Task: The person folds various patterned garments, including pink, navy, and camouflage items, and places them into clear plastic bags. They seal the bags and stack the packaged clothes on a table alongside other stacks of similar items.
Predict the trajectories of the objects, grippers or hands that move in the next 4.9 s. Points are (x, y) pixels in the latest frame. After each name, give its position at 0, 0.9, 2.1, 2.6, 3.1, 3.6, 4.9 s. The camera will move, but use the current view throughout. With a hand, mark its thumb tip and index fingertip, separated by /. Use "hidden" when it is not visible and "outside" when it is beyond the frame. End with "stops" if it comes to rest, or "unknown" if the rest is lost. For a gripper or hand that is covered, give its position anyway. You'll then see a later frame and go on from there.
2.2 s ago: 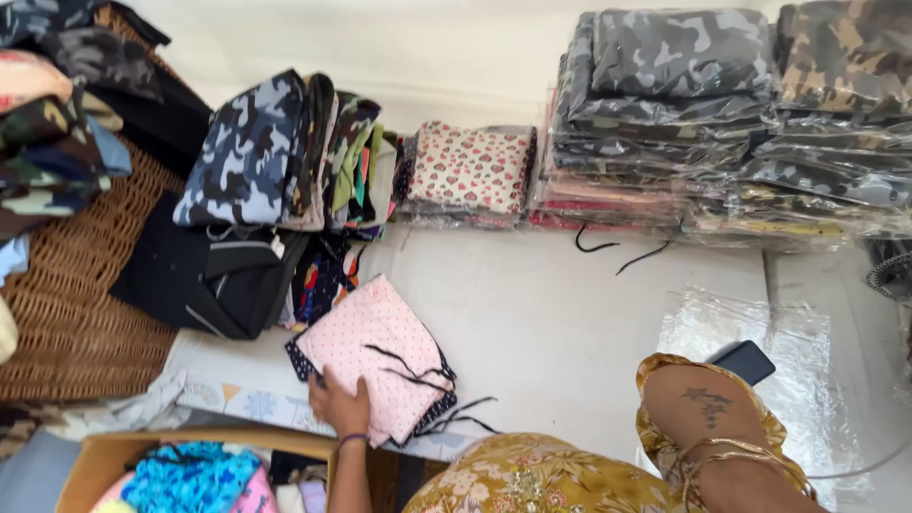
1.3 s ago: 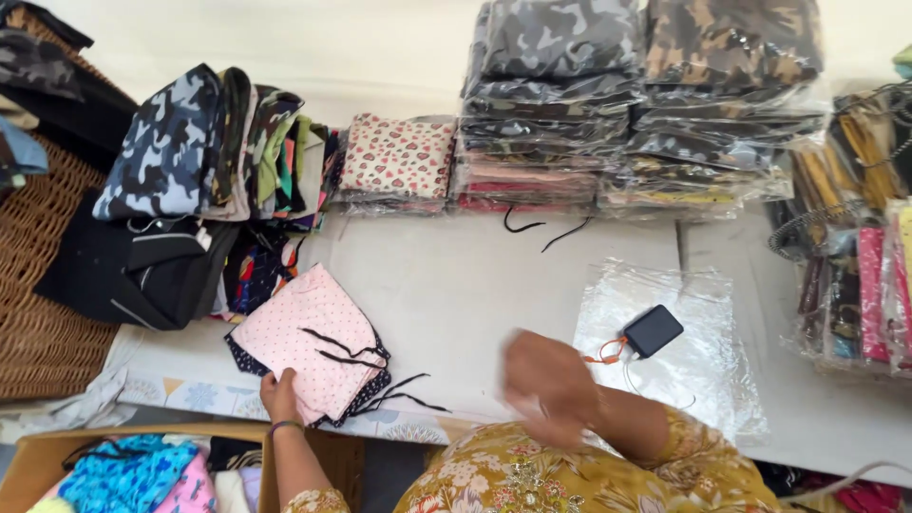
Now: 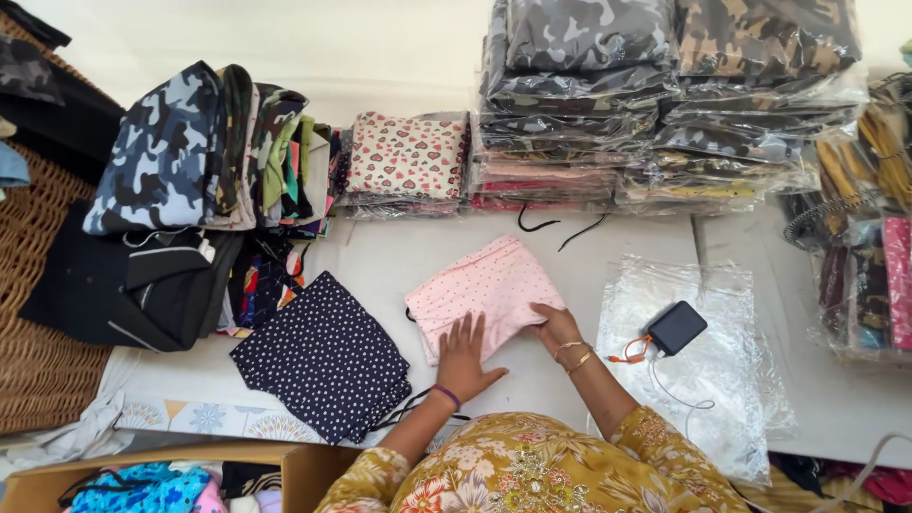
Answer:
pink dotted shorts: (484, 295) (475, 309) (347, 322) (380, 325) (490, 299) (516, 303) (535, 310)
clear plastic bag: hidden (646, 337) (506, 311) (499, 309) (495, 314) (482, 318) (466, 320)
left hand: (498, 361)/(480, 311) (463, 329)/(471, 307) (333, 331)/(330, 304) (372, 333)/(379, 304) (456, 324)/(443, 307) (442, 324)/(420, 301) (437, 357)/(450, 344)
right hand: (533, 303)/(529, 294) (689, 300)/(687, 298) (489, 340)/(470, 330) (501, 313)/(494, 292) (520, 301)/(532, 284) (508, 314)/(511, 294) (530, 312)/(529, 301)

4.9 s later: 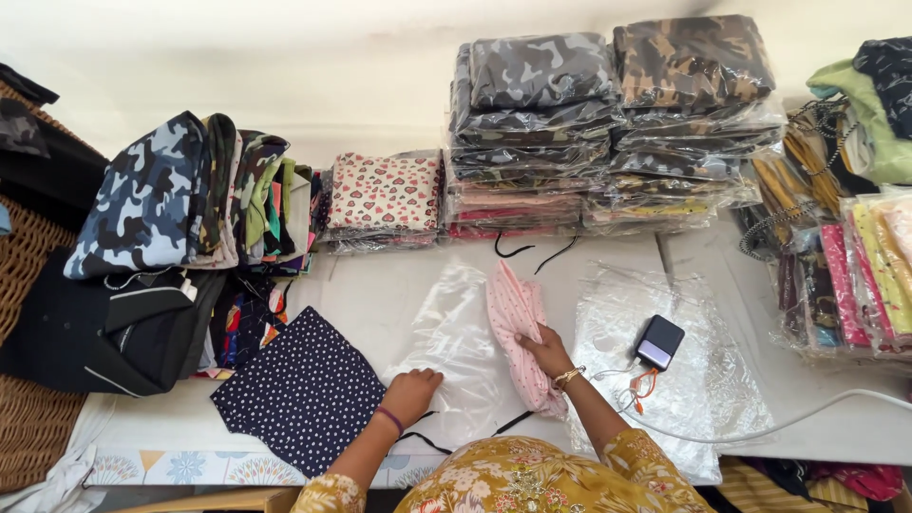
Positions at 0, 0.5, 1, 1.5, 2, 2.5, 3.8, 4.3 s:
pink dotted shorts: (520, 335) (556, 307) (501, 380) (508, 344) (462, 337) (436, 318) (431, 325) (434, 328)
clear plastic bag: (453, 349) (367, 313) (417, 323) (434, 304) (436, 319) (436, 318) (431, 325) (434, 328)
left hand: (426, 389)/(438, 375) (363, 388)/(361, 361) (464, 350)/(461, 343) (480, 343)/(484, 331) (493, 362)/(493, 330) (513, 367)/(514, 341) (444, 423)/(456, 404) (429, 426)/(434, 415)
right hand: (516, 338)/(514, 327) (550, 319)/(549, 310) (536, 393)/(518, 373) (519, 378)/(505, 350) (508, 371)/(500, 343) (469, 374)/(454, 344) (526, 349)/(513, 335) (526, 368)/(517, 363)

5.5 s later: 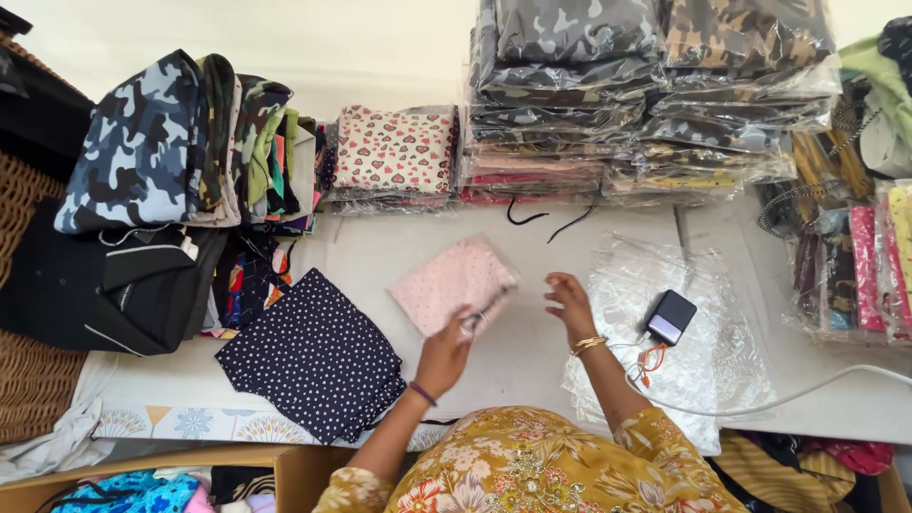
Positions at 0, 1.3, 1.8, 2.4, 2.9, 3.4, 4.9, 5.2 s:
pink dotted shorts: (453, 286) (392, 244) (385, 152) (387, 140) stops
navy polka-dot shorts: (311, 356) (311, 356) (311, 356) (311, 356) (311, 356) (311, 356) (412, 318) (425, 316)
clear plastic bag: (453, 286) (389, 247) (385, 155) (386, 143) stops
clear plastic bag: hidden hidden hidden hidden (642, 325) (617, 316) (510, 288) (510, 288)
left hand: (466, 341)/(465, 308) (330, 285)/(300, 261) (326, 157)/(302, 131) (332, 147)/(318, 123) (351, 160)/(338, 146) (336, 316)/(326, 306) (397, 332)/(392, 305) (407, 318)/(400, 294)
right hand: (556, 284)/(550, 280) (474, 277)/(481, 228) (439, 206)/(438, 178) (436, 196)/(435, 173) (586, 296)/(617, 273) (681, 292)/(677, 275) (487, 282)/(450, 303) (483, 295)/(493, 260)

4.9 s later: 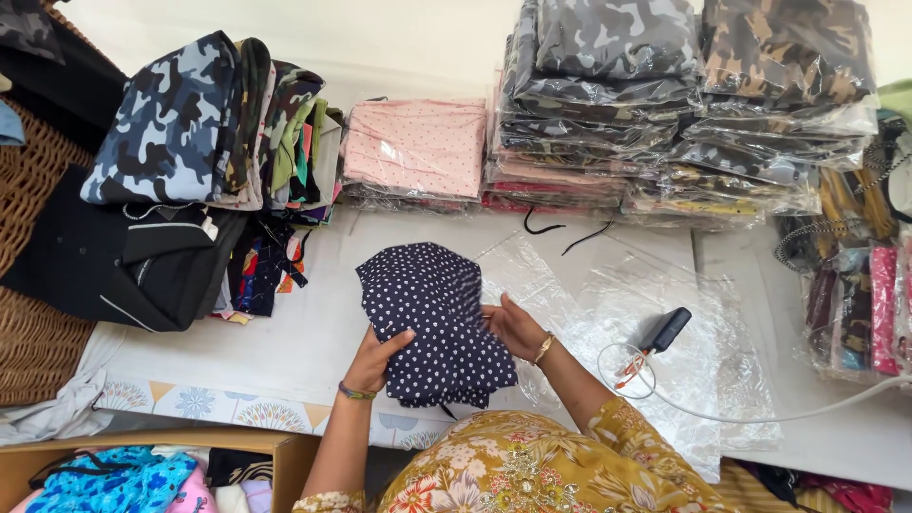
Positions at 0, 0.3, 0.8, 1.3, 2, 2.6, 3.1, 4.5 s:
navy polka-dot shorts: (432, 323) (442, 322) (484, 312) (474, 320) (497, 315) (566, 309) (545, 301) (516, 352)
clear plastic bag: (524, 306) (524, 306) (524, 306) (524, 306) (524, 306) (521, 307) (466, 295) (401, 297)
left hand: (408, 335)/(404, 306) (419, 321)/(413, 296) (439, 341)/(430, 320) (436, 333)/(421, 315) (489, 352)/(476, 319) (490, 300)/(483, 278) (438, 345)/(446, 329) (453, 321)/(457, 308)
right hand: (502, 291)/(462, 309) (495, 303)/(507, 269) (532, 314)/(530, 287) (521, 287)/(545, 270) (502, 311)/(512, 292) (555, 314)/(563, 305) (541, 328)/(544, 303) (526, 369)/(512, 352)

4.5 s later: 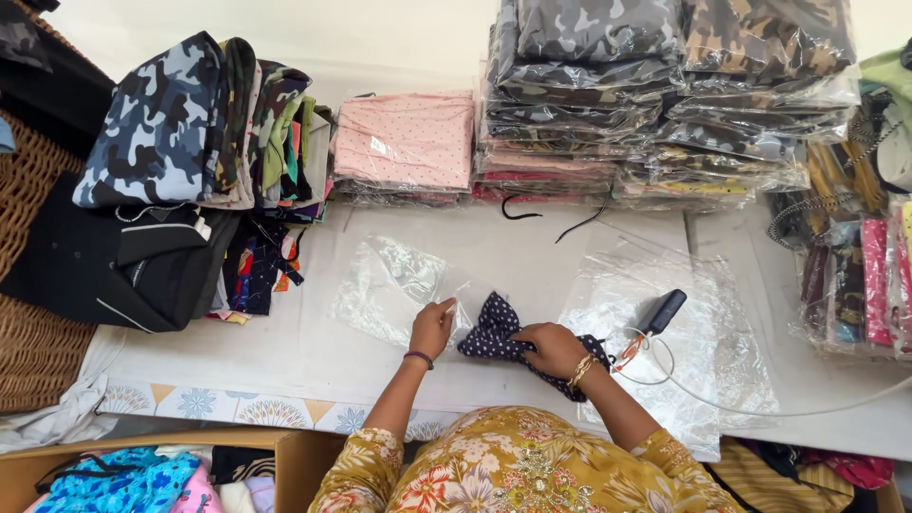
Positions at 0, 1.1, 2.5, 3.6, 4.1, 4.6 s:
navy polka-dot shorts: (513, 339) (520, 328) (500, 311) (488, 303) stops
clear plastic bag: (399, 289) (449, 261) (457, 269) stops
left hand: (453, 312)/(456, 300) (492, 322)/(506, 295) (485, 338)/(485, 312) (463, 356)/(445, 325) stops
right hand: (525, 357)/(510, 341) (522, 333)/(520, 316) (519, 343)/(505, 322) (609, 418)/(570, 391) (635, 510)/(639, 489) (643, 507)/(649, 485)

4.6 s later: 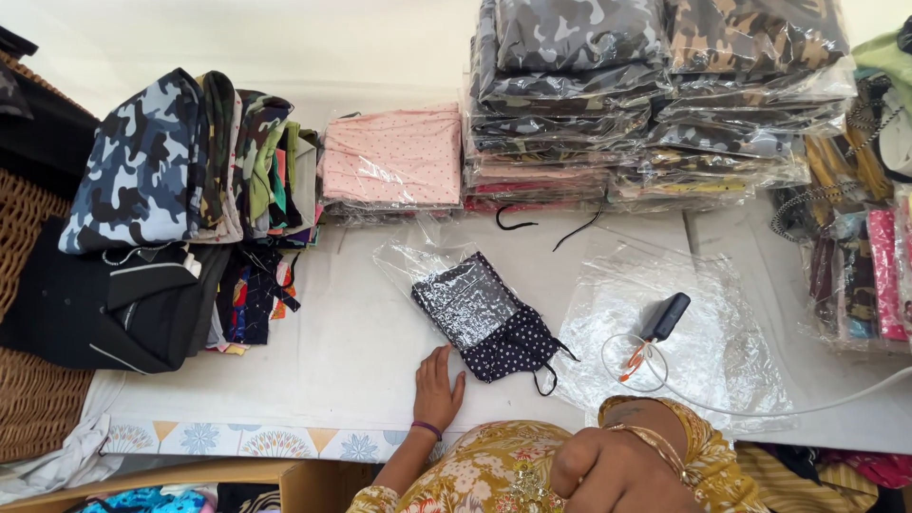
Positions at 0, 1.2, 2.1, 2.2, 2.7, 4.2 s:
navy polka-dot shorts: (484, 316) (486, 303) (453, 293) (453, 294) (478, 326) (474, 302)
clear plastic bag: (447, 284) (452, 274) (459, 286) (459, 286) (470, 321) (471, 288)
left hand: (461, 373)/(447, 342) (482, 346)/(438, 311) (405, 308)/(408, 271) (399, 309)/(401, 273) (454, 346)/(454, 324) (430, 278)/(416, 262)
right hand: outside/(650, 511) (534, 301)/(526, 301) (526, 265)/(526, 256) (533, 264)/(532, 258) (542, 274)/(547, 232) (512, 333)/(511, 300)

